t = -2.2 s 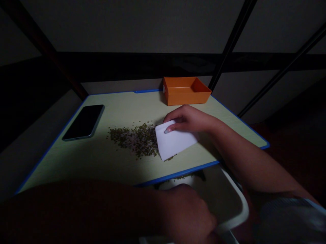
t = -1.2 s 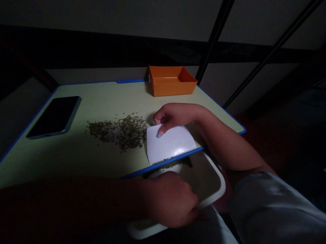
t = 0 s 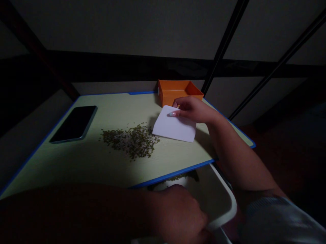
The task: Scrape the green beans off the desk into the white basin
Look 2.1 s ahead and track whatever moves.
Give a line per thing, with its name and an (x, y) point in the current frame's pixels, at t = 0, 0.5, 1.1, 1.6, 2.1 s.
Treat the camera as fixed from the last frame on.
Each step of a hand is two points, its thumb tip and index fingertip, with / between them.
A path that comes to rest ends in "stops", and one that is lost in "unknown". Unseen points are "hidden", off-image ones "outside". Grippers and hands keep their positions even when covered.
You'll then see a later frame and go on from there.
white plastic scraper: (175, 125) (173, 126) (175, 127) (165, 140) (168, 137)
left hand: (209, 243)/(191, 228) (202, 235)/(189, 227) (190, 232)/(189, 227) (194, 237)/(190, 227) (187, 233)/(187, 231)
right hand: (169, 116)/(175, 114) (168, 115)/(171, 112) (167, 118)/(168, 117) (156, 130)/(165, 129) (160, 126)/(170, 126)

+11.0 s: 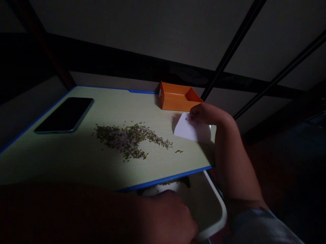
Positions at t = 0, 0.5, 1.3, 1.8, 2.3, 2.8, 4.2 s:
white plastic scraper: (193, 129) (192, 130) (192, 134) (189, 134) (190, 129) (190, 130) (185, 147)
right hand: (191, 119)/(191, 121) (189, 119)/(193, 121) (186, 125)/(190, 127) (184, 125)/(188, 126) (186, 120)/(191, 122) (186, 122)/(188, 123) (177, 138)/(182, 136)

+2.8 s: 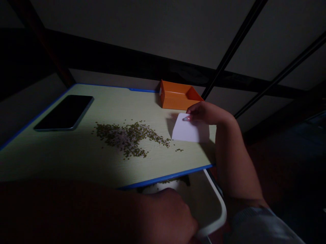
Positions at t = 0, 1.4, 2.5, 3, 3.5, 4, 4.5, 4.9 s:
white plastic scraper: (191, 129) (185, 145) (182, 151) (183, 129) (174, 132) (184, 122) (175, 128) (177, 127)
left hand: outside/(177, 237) outside/(177, 236) outside/(178, 232) stops
right hand: (186, 120)/(188, 121) (177, 137)/(182, 135) (172, 138)/(180, 137) (178, 115)/(182, 118) (170, 121)/(173, 120) (185, 110)/(185, 111) (172, 116)/(175, 118) (175, 115)/(177, 116)

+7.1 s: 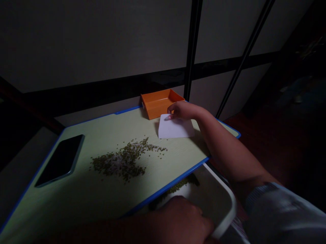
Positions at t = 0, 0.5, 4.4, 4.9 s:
left hand: outside/(200, 236) outside/(200, 236) outside/(212, 229) unknown
right hand: (169, 119)/(170, 118) (167, 121)/(170, 120) (170, 118)/(175, 118) (171, 125)/(172, 125)

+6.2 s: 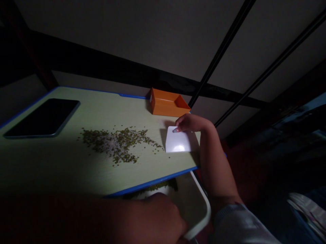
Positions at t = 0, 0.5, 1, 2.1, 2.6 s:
white plastic scraper: (181, 140) (182, 136) (180, 133) (181, 140) (180, 147)
right hand: (175, 132)/(178, 132) (178, 127)/(181, 128) (175, 124)/(176, 125) (174, 131)/(176, 131) (174, 139)/(176, 137)

